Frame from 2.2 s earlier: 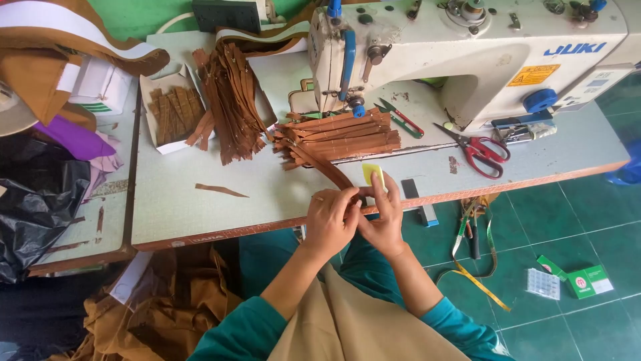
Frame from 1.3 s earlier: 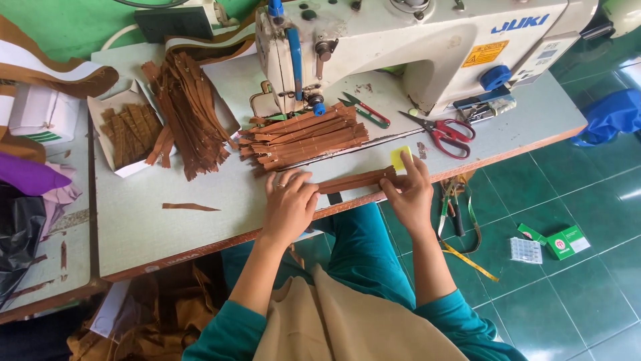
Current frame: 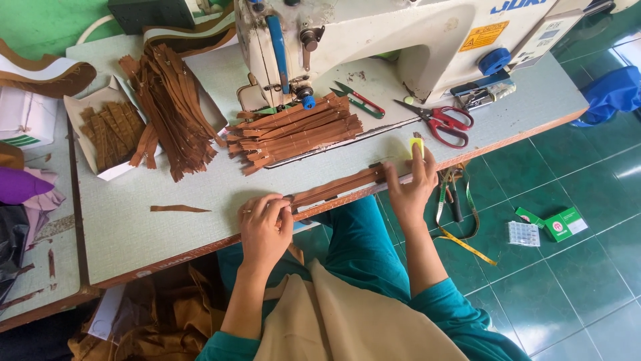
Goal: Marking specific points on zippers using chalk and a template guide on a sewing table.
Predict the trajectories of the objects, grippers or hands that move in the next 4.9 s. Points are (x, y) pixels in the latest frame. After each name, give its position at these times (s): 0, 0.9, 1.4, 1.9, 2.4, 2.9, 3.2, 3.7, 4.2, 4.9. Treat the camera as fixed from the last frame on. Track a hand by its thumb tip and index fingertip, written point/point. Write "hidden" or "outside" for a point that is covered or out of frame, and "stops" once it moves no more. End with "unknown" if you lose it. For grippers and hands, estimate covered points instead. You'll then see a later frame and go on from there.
yellow tailor's chalk: (417, 147) (416, 150) (415, 149) (425, 147) (378, 164) (380, 162) (377, 171) (391, 177) (388, 186) (371, 171)
left hand: (287, 208)/(288, 205) (286, 211)/(293, 203) (331, 190)/(336, 183) (366, 181)/(369, 175) (365, 182)/(370, 175) (364, 183)/(369, 176) (366, 182)/(370, 176) (365, 181)/(369, 176) (336, 194)/(344, 186) (321, 197)/(330, 189)
right hand: (386, 163)/(415, 143) (381, 169)/(416, 144) (381, 170)/(415, 145) (415, 158)/(426, 142) (380, 167)/(377, 153) (382, 166)/(380, 153) (379, 176)/(377, 164) (397, 179)/(382, 166) (393, 188)/(376, 172) (377, 171)/(371, 153)

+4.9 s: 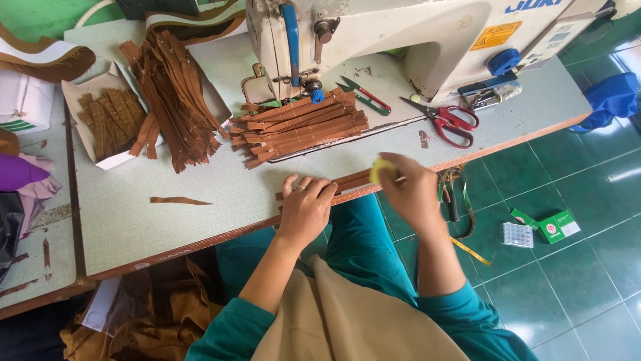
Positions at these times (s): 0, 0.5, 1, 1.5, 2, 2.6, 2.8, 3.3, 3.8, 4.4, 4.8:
yellow tailor's chalk: (380, 170) (343, 174) (349, 181) (345, 184) (347, 182) (341, 179) (341, 175) (411, 155) (408, 158) (364, 167) (331, 178)
right hand: (385, 171)/(381, 152) (345, 175)/(343, 163) (353, 182)/(352, 169) (348, 186)/(345, 175) (349, 180)/(348, 170) (340, 178)/(341, 165) (341, 176)/(343, 162) (415, 155)/(420, 139) (410, 157)/(418, 140) (363, 168)/(367, 153) (332, 177)/(331, 166)

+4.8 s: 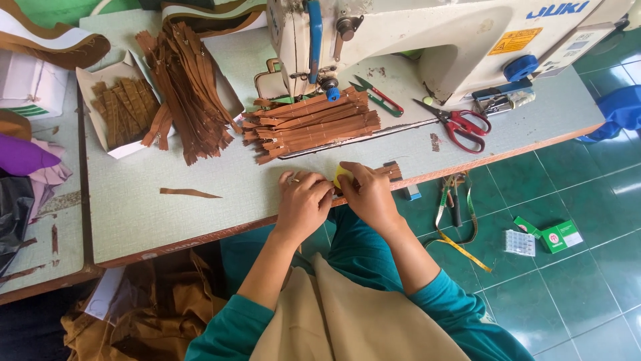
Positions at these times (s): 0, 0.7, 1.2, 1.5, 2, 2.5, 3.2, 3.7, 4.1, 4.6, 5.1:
yellow tailor's chalk: (342, 176) (344, 183) (347, 187) (340, 178) (340, 168) (356, 170) (346, 171) (313, 183) (317, 189) (314, 191) (363, 171)
left hand: (329, 190)/(333, 188) (330, 190)/(333, 189) (331, 191)/(333, 189) (332, 191)/(333, 189) (330, 190)/(333, 190) (316, 190)/(322, 182) (302, 198)/(303, 197) (301, 197)/(303, 196) (300, 196)/(301, 197) (301, 195)/(302, 194) (306, 202)/(303, 196)
right hand: (342, 176)/(342, 165) (347, 185)/(346, 174) (349, 186)/(346, 175) (341, 178)/(338, 167) (342, 171)/(340, 161) (358, 170)/(356, 155) (347, 172)/(346, 157) (315, 183)/(312, 171) (320, 190)/(317, 177) (318, 194)/(315, 182) (374, 172)/(368, 172)

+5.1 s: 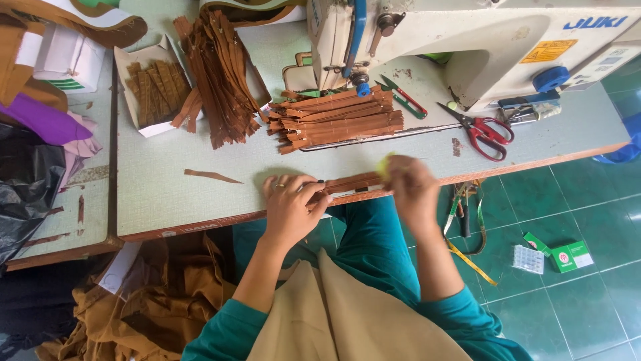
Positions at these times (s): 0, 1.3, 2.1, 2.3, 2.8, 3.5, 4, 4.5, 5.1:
yellow tailor's chalk: (385, 167) (431, 157) (444, 157) (444, 158) (440, 157) (437, 157) (448, 152) (416, 165) (423, 160)
brown zipper: (350, 183) (362, 179) (365, 183) (365, 182) stops
left hand: (325, 194)/(322, 188) (324, 183)/(321, 176) (326, 186)/(323, 186) (324, 187)/(322, 187) (321, 185)/(319, 185) (401, 180)/(406, 177) stops
right hand: (396, 169)/(389, 169) (421, 167)/(431, 149) (427, 165)/(442, 149) (429, 164)/(443, 150) (418, 170)/(438, 151) (417, 169)/(436, 152) (429, 162)/(445, 146) (417, 170)/(416, 155) (424, 164)/(427, 149)

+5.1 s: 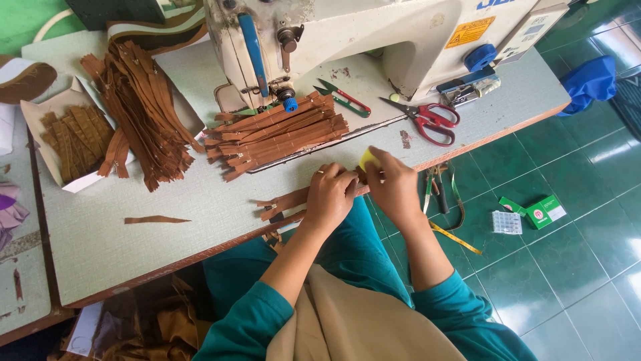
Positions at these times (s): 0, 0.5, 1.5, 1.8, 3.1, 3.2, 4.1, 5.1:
yellow tailor's chalk: (369, 159) (364, 173) (371, 154) (372, 154) (322, 181) (321, 181) (328, 189) (323, 189)
left hand: (355, 180)/(356, 177) (357, 179)/(356, 178) (347, 182)/(351, 179) (311, 194)/(315, 190) (316, 190)/(316, 188) stops
right hand: (371, 163)/(369, 148) (368, 178)/(367, 166) (377, 157)/(373, 140) (376, 156)/(372, 140) (325, 185)/(323, 170) (324, 186)/(322, 171) (330, 194)/(330, 181) (329, 193)/(325, 180)

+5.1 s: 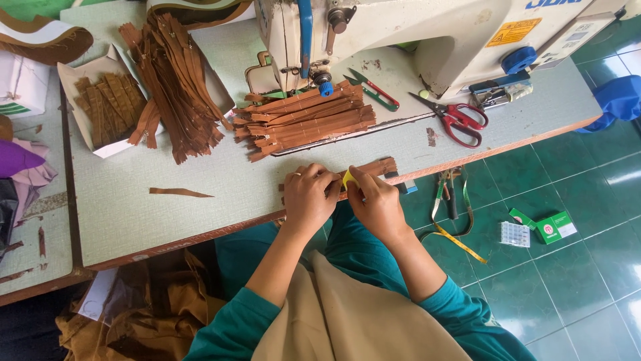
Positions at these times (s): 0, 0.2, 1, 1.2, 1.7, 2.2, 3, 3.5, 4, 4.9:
yellow tailor's chalk: (348, 178) (358, 176) (412, 139) (413, 137) (348, 168) (333, 175) (340, 180) (332, 184) (334, 182) (336, 164)
left hand: (341, 180)/(338, 179) (339, 180)/(338, 180) (323, 185)/(327, 184) (322, 185)/(326, 184) (323, 185)/(326, 183) (325, 183)/(325, 183) (323, 183)/(325, 183) (327, 183)/(325, 184) (327, 183)/(325, 184) (286, 186)/(294, 182)
right hand: (353, 183)/(350, 170) (361, 179)/(359, 165) (388, 159)/(403, 145) (388, 161)/(403, 144) (348, 176)/(348, 154) (337, 180)/(333, 163) (343, 186)/(340, 169) (338, 188)/(332, 173) (339, 188)/(334, 173) (334, 177)/(332, 164)

